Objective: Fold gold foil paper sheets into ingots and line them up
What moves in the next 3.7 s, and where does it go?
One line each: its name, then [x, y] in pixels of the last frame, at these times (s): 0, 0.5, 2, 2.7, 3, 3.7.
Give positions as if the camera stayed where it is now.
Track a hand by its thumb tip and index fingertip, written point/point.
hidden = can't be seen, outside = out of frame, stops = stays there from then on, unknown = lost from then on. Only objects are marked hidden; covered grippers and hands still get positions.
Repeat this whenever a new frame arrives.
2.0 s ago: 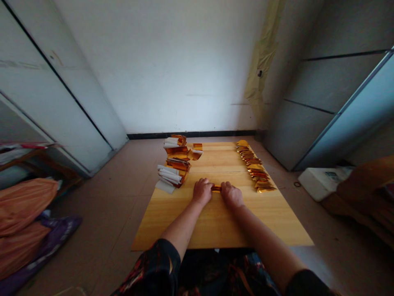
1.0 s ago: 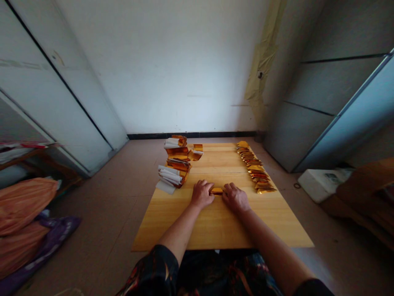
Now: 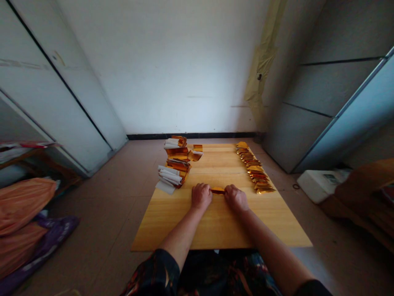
folded gold foil ingot: [218, 190] [218, 190] [267, 200] [267, 193] [266, 193] [271, 196]
left hand: [208, 190]/[210, 191] [209, 188]/[211, 188] [212, 196]/[217, 193] stops
right hand: [227, 191]/[226, 193] [228, 189]/[225, 189] [279, 199]/[277, 199] [278, 194]/[279, 196] [275, 194]/[277, 196] [279, 197]/[277, 193]

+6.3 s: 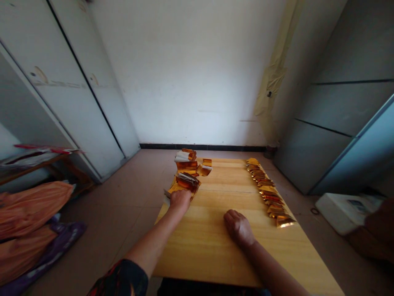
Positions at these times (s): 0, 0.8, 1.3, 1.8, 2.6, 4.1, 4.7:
gold foil sheet with white back: [177, 189] [218, 190] [225, 223] [224, 225] [224, 218] stops
left hand: [187, 196]/[188, 197] [206, 184]/[207, 187] [214, 222]/[218, 209] [209, 236]/[220, 226] [217, 217]/[217, 216] [216, 218]/[215, 213] [217, 222]/[220, 218]
right hand: [227, 218]/[227, 223] [230, 202]/[219, 205] [229, 205]/[227, 195] [223, 207]/[220, 207] [231, 215]/[229, 218] [230, 214]/[232, 216] [228, 217]/[229, 218]

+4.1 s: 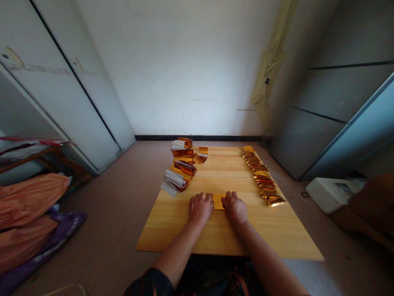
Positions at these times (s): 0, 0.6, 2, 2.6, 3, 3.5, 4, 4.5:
left hand: [211, 201]/[211, 197] [213, 205]/[215, 202] [213, 208]/[215, 202] [211, 193]/[211, 191] [212, 193]/[210, 192] [211, 193]/[210, 191] [214, 197]/[212, 195] [211, 198]/[211, 195]
right hand: [225, 198]/[227, 200] [223, 200]/[224, 201] [226, 210]/[225, 208] [227, 196]/[227, 191] [227, 196]/[226, 194] [226, 197]/[225, 197] [221, 198]/[224, 198] [227, 200]/[226, 199]

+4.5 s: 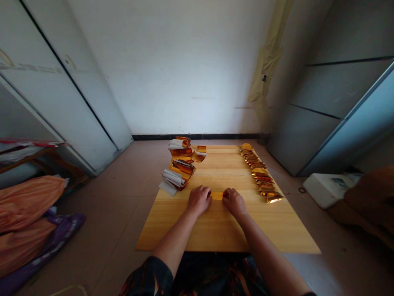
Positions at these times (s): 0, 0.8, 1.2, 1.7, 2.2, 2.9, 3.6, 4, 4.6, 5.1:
left hand: [210, 196]/[210, 193] [204, 197]/[210, 192] [204, 200]/[209, 201] [207, 201]/[209, 202] [211, 201]/[213, 199] [211, 198]/[212, 198] [211, 193]/[210, 193] [211, 193]/[209, 193] [214, 193]/[215, 194] [216, 194]/[214, 195]

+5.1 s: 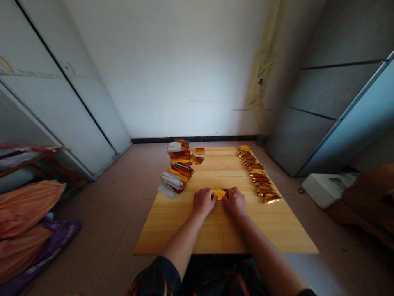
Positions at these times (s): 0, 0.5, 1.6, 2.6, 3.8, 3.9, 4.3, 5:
left hand: [215, 196]/[213, 197] [215, 197]/[212, 196] [211, 198]/[212, 191] [211, 198]/[214, 190] [214, 199]/[215, 193] [215, 199]/[215, 193] [211, 199]/[215, 201] [206, 203]/[208, 201]

